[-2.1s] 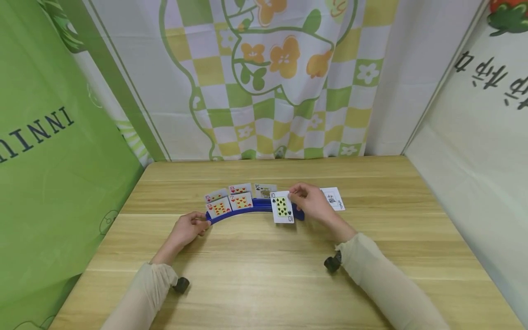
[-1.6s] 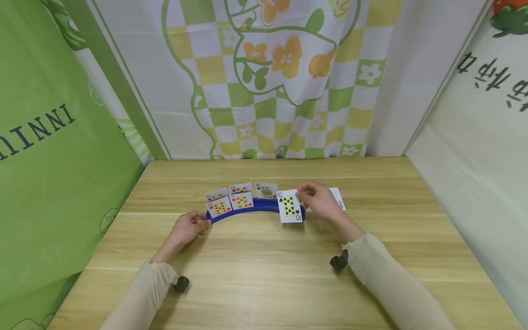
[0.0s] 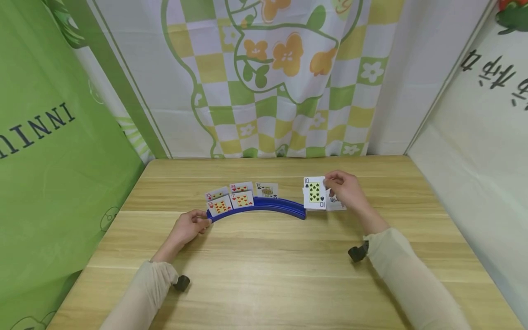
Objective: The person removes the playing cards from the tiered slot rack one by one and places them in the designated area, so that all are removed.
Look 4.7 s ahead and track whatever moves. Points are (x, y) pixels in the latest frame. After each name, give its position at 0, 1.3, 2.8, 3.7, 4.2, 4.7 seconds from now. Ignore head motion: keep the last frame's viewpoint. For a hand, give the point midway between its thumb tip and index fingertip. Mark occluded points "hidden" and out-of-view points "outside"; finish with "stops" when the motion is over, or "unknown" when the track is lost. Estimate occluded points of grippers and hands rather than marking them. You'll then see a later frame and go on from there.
ten of spades playing card: (314, 192) (335, 189) (350, 197) stops
right hand: (328, 180) (347, 177) (361, 185) (360, 184) (353, 184) (347, 183)

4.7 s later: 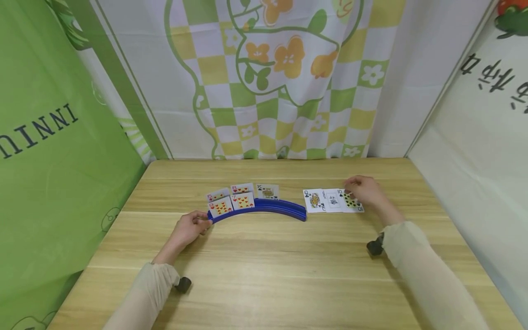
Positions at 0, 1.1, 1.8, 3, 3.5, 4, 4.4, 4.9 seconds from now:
right hand: (347, 185) (330, 183) (320, 185) (302, 188) (296, 188) (290, 187) (285, 187) (281, 188)

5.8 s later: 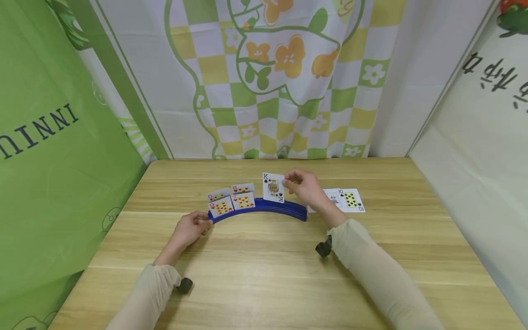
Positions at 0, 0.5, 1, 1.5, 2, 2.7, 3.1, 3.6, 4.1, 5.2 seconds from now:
king of spades playing card: (273, 188) (282, 189) (290, 189) (301, 188) (309, 188) (325, 186) (331, 187) (341, 187) (350, 189) (364, 193)
right hand: (287, 181) (292, 179) (300, 177) (311, 176) (320, 175) (336, 174) (342, 175) (353, 175) (361, 176) (374, 179)

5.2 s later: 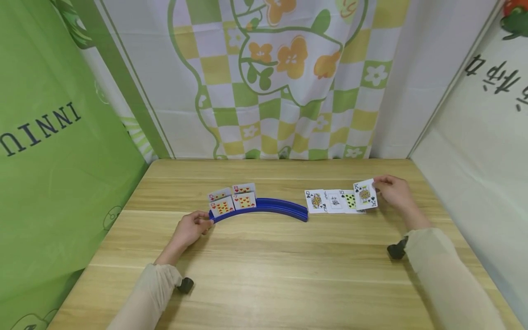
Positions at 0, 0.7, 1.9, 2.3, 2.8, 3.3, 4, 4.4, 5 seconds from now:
right hand: (376, 181) (378, 187) (377, 188) (372, 185) (363, 184) (356, 183) (344, 185) (337, 189) (324, 192)

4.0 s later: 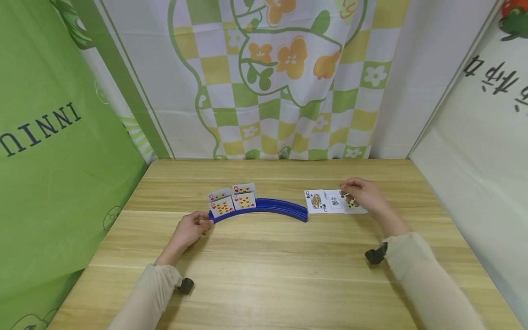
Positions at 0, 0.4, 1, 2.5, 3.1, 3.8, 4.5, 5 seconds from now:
right hand: (344, 186) (336, 189) (323, 192) (298, 194) (287, 194) (276, 196) (268, 196) (262, 196)

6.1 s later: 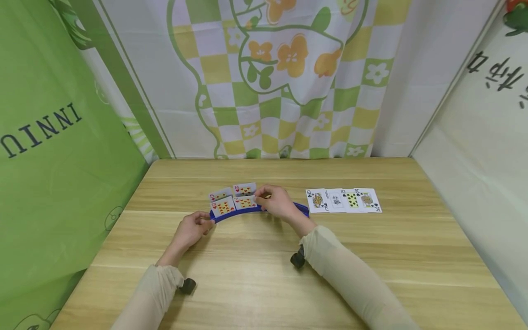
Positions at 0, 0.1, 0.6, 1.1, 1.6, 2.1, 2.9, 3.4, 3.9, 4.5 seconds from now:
seven of hearts playing card: (245, 203) (245, 203) (250, 206) (256, 208) (264, 208) (273, 207) (287, 206) (295, 207) (302, 208) (315, 209)
right hand: (257, 197) (258, 197) (260, 194) (264, 195) (273, 195) (282, 194) (297, 192) (305, 193) (313, 194) (326, 196)

